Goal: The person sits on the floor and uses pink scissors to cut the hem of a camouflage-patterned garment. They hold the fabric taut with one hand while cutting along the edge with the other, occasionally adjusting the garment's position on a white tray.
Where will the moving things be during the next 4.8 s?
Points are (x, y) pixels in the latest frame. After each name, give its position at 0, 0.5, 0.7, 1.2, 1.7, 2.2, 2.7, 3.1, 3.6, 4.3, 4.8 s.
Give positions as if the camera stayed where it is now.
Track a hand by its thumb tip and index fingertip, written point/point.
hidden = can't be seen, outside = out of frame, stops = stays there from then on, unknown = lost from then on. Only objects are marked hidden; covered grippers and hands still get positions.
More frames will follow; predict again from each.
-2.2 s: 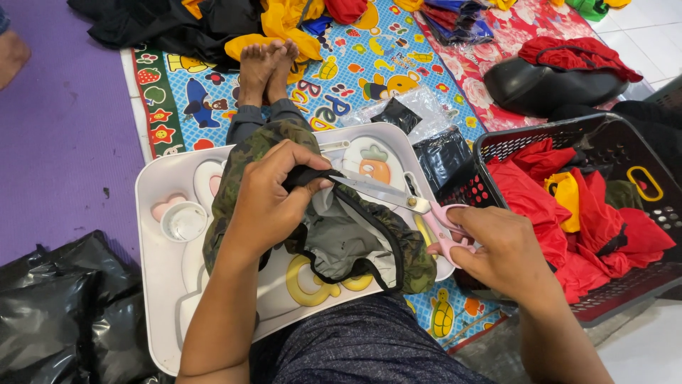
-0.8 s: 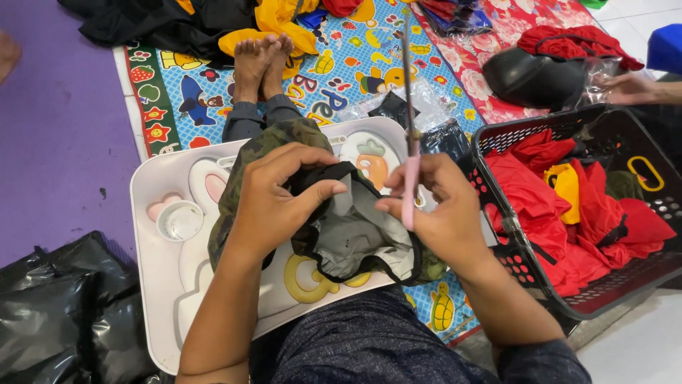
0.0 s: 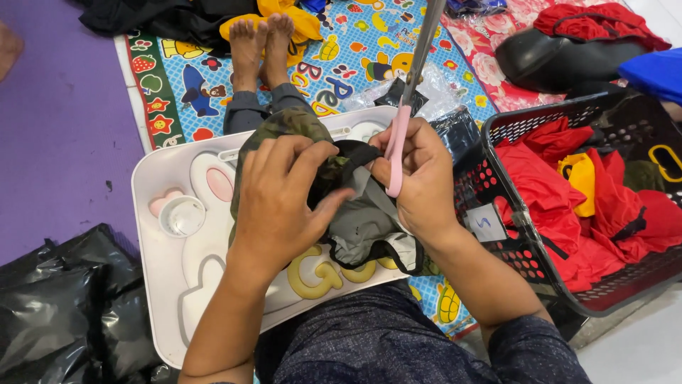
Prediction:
pink-handled scissors: (406, 101) (397, 111) (407, 109) (421, 106) (386, 105) (408, 164) (413, 192) (407, 197) (407, 194) (416, 196) (415, 194)
camouflage garment with black trim: (336, 197) (327, 203) (332, 203) (336, 192) (340, 201) (339, 196) (347, 229) (345, 233) (345, 235) (347, 247) (347, 247)
left hand: (344, 188)/(333, 150) (313, 159)/(320, 183) (327, 173)/(326, 182) (325, 169)/(344, 164) (326, 168)/(339, 173) (326, 162)/(331, 154) (329, 164)/(340, 163) (322, 166)/(333, 168) (319, 167)/(332, 169) (313, 163)/(328, 173) (317, 171)/(333, 184)
right hand: (373, 169)/(386, 139) (372, 175)/(382, 154) (376, 171)/(389, 149) (374, 176)/(393, 155) (352, 162)/(369, 143) (398, 226)/(417, 192) (433, 238)/(437, 215) (436, 239)/(429, 217) (429, 231)/(430, 213) (432, 231)/(443, 210) (434, 223)/(441, 203)

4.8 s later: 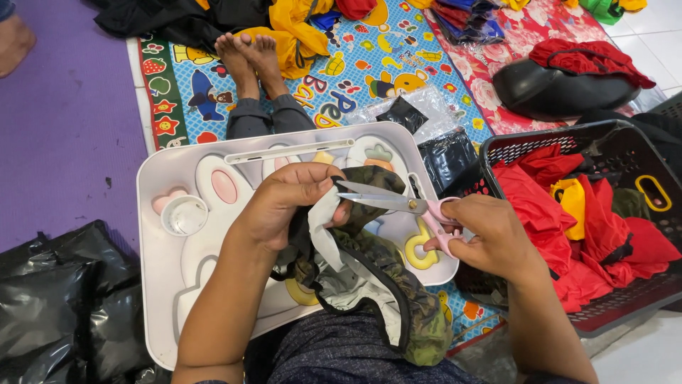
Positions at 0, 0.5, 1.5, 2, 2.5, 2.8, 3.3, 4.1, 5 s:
pink-handled scissors: (417, 206) (420, 199) (461, 150) (374, 113) (434, 131) (459, 145) (483, 133) (443, 179) (428, 145)
camouflage garment with black trim: (352, 254) (351, 253) (343, 233) (342, 229) (349, 201) (352, 192) (324, 156) (331, 163) (318, 166)
left hand: (326, 179)/(341, 192) (324, 178)/(339, 189) (333, 179)/(341, 184) (338, 173)/(345, 169) (322, 156)/(331, 155) (333, 170)/(331, 163) (305, 159)/(293, 153) (354, 176)/(344, 174) (337, 186)/(332, 182)
right hand: (434, 235)/(442, 216) (437, 231)/(443, 216) (424, 206)/(438, 187) (357, 188)/(372, 166) (390, 141)/(413, 144) (397, 148)/(423, 154) (408, 154)/(439, 147) (383, 188)/(409, 187) (373, 173)/(392, 171)

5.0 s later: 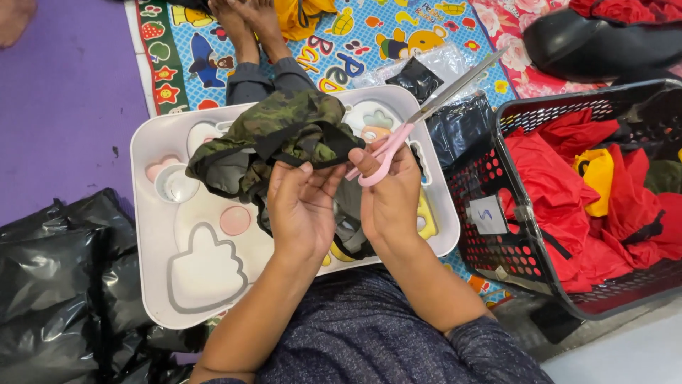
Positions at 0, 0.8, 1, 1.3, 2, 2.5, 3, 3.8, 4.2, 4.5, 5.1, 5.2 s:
pink-handled scissors: (417, 116) (396, 100) (394, 99) (376, 93) (394, 126) (412, 166) (401, 164) (401, 153) (420, 153) (398, 160) (399, 153) (420, 140)
camouflage garment with black trim: (288, 141) (269, 135) (268, 135) (273, 139) (284, 125) stops
left hand: (309, 163)/(304, 158) (310, 147)/(276, 139) (301, 147)/(273, 140) (294, 145)/(287, 146) (274, 132)/(279, 128) (275, 134)/(284, 134) (273, 138)/(284, 140) (273, 143)/(281, 148) (267, 138)/(280, 135) (271, 142)/(282, 145) stops
right hand: (350, 149)/(375, 147) (345, 137)/(362, 134) (347, 137)/(362, 133) (343, 136)/(354, 133) (364, 182)/(382, 166) (407, 191)/(423, 192) (406, 186)/(420, 182) (418, 163)/(422, 161) (415, 172)/(432, 172) (413, 174)/(415, 168) (415, 166)/(421, 167) (411, 169)/(424, 166)

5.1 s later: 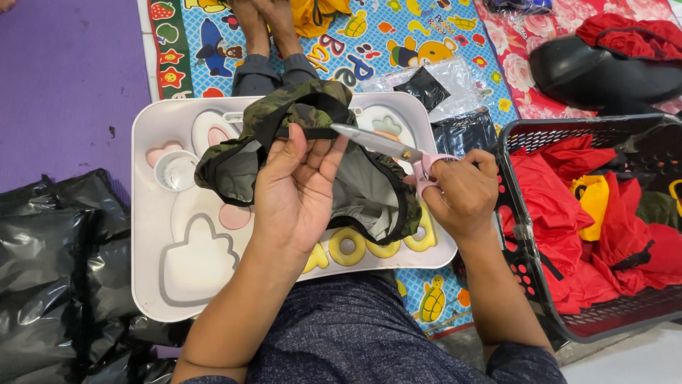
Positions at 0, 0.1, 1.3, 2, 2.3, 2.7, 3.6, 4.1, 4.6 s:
pink-handled scissors: (410, 155) (432, 143) (463, 112) (367, 80) (423, 59) (459, 97) (418, 119) (415, 114) (437, 131)
camouflage garment with black trim: (304, 117) (304, 116) (322, 156) (322, 145) (307, 128) (308, 140) (304, 139) (323, 123) (328, 137)
left hand: (291, 134)/(296, 137) (290, 132)/(298, 132) (239, 123)/(255, 121) (266, 82)/(287, 71) (179, 39)/(195, 26) (200, 110)/(198, 92) (258, 127)/(268, 141) (291, 157)/(301, 108) (307, 151)/(306, 133)
right hand: (425, 169)/(432, 171) (420, 171)/(435, 170) (394, 130)/(415, 132) (355, 161)/(371, 133) (397, 125)/(415, 110) (390, 139)/(408, 128) (358, 162)/(380, 157) (349, 162)/(372, 158) (360, 152)/(391, 152)

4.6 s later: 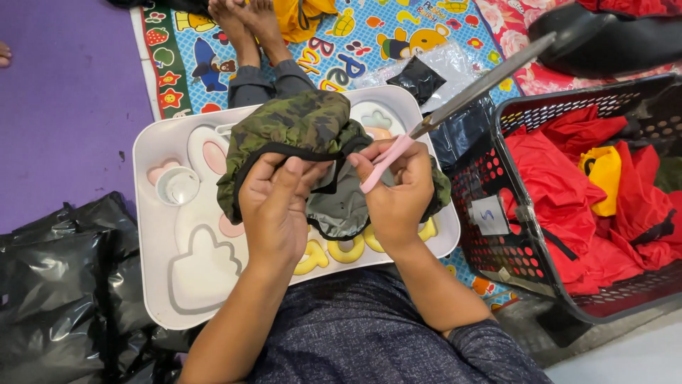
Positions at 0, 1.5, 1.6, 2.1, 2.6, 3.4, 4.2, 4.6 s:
pink-handled scissors: (426, 125) (408, 106) (402, 107) (383, 100) (388, 114) (452, 109) (442, 81) (291, 101)
camouflage garment with black trim: (314, 144) (310, 157) (309, 158) (312, 151) (325, 171) (305, 164) (313, 180) (294, 190)
left hand: (294, 161)/(294, 142) (269, 168)/(264, 182) (265, 167)/(262, 181) (326, 175)/(322, 159) (313, 150)/(334, 150) (221, 148)/(233, 173) (237, 174)/(240, 162) (243, 163)/(241, 149)
right hand: (349, 155)/(381, 152) (363, 156)/(384, 151) (359, 158)/(380, 153) (348, 151)/(365, 148) (359, 154)/(376, 154) (396, 148)/(417, 147) (428, 140)/(436, 125) (299, 184)/(308, 159)

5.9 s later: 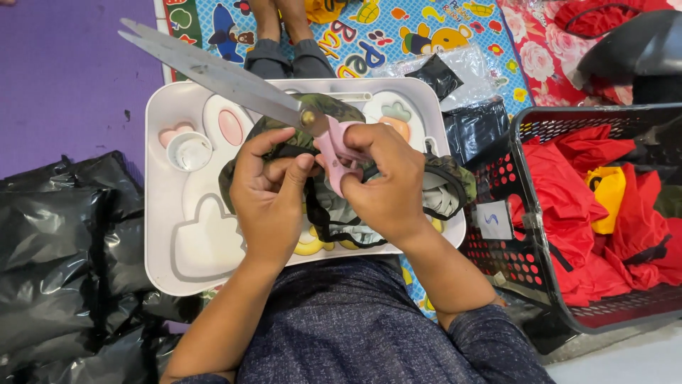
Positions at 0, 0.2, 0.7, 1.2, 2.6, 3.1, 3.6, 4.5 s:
pink-handled scissors: (310, 119) (365, 106) (391, 131) (390, 187) (426, 167) (393, 183) (439, 149) (507, 137)
camouflage garment with black trim: (325, 181) (324, 173) (324, 166) (321, 170) (319, 167) (315, 175) (314, 170) (330, 174)
left hand: (307, 156)/(288, 132) (302, 150)/(286, 132) (301, 146)/(276, 122) (304, 147)/(280, 121) (302, 154)/(281, 126) (302, 158)/(285, 124) (301, 181)/(287, 145) (313, 344)/(330, 336)
right hand: (343, 154)/(345, 149) (332, 144)/(356, 138) (357, 198)/(388, 169) (402, 226)/(412, 205) (420, 212)/(436, 192) (410, 219)/(421, 199) (411, 198)/(431, 182) (470, 182)/(486, 171)

